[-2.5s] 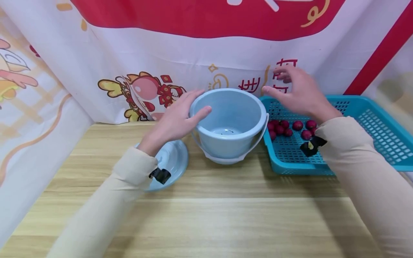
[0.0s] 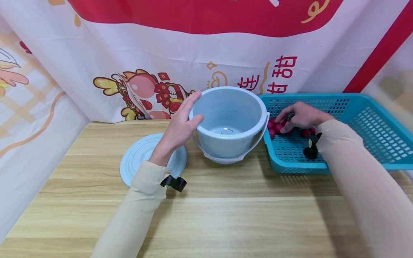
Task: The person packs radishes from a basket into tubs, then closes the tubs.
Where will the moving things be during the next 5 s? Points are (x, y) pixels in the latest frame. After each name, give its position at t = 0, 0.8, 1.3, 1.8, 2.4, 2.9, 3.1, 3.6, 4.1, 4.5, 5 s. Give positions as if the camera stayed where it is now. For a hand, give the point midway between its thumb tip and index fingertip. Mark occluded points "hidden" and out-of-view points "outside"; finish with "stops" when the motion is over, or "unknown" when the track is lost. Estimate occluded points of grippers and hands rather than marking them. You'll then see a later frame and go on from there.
red radish: (278, 127) (279, 128) (280, 126) (276, 115) (274, 99) (268, 88) (262, 85) (243, 89) (232, 96) (231, 98) (230, 100)
right hand: (274, 125) (275, 127) (275, 126) (271, 113) (271, 97) (268, 85) (263, 84) (243, 88) (232, 95) (230, 97) (229, 100)

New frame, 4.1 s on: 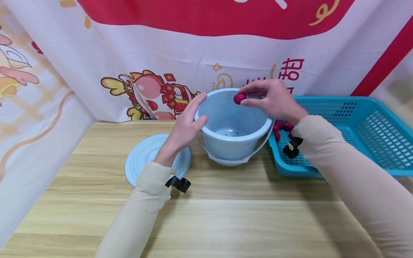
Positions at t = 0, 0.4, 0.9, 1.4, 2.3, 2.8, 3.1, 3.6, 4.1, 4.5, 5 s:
red radish: (239, 98) (237, 100) (237, 102) (237, 103) (238, 104) (229, 130) stops
right hand: (237, 97) (236, 99) (235, 101) (235, 102) (235, 103) (236, 104) (235, 104) (236, 104) (236, 100) (258, 90) (282, 101)

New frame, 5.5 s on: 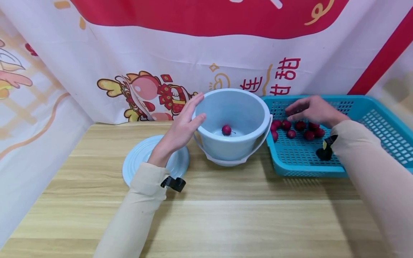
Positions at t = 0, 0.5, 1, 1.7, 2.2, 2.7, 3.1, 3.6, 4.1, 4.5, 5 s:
red radish: (286, 125) (286, 125) (286, 126) (286, 125) (285, 116) (279, 97) (261, 86) (239, 93) (233, 101) (232, 103) (233, 106)
right hand: (283, 114) (282, 119) (282, 123) (283, 122) (280, 113) (275, 91) (260, 83) (237, 92) (232, 99) (231, 101) (230, 104)

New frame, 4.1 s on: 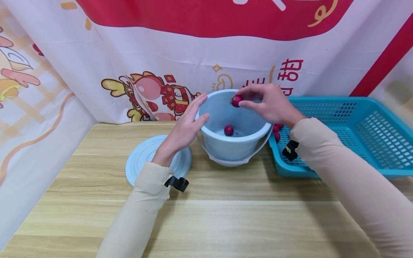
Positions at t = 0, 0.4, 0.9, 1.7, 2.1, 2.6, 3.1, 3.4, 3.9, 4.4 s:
red radish: (237, 101) (236, 104) (236, 106) (236, 107) (237, 106) (237, 106) (237, 106) (237, 106) (237, 105) (230, 114)

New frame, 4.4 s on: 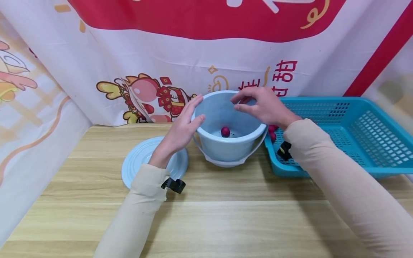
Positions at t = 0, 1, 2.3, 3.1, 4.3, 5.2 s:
red radish: (226, 115) (212, 133) stops
red radish: hidden (289, 134) (289, 134) (283, 110) (234, 98) (232, 105)
right hand: (231, 105) (275, 108) (284, 133) (277, 108) (231, 97) (228, 106)

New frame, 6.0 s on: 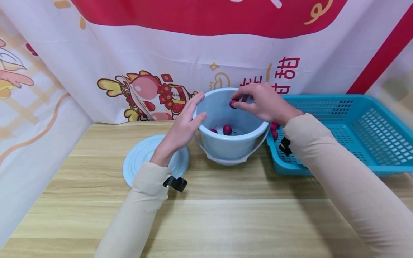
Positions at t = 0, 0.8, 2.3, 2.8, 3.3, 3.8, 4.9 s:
right hand: (230, 104) (229, 105) (236, 95) (269, 101) (271, 117) (273, 117) (275, 123)

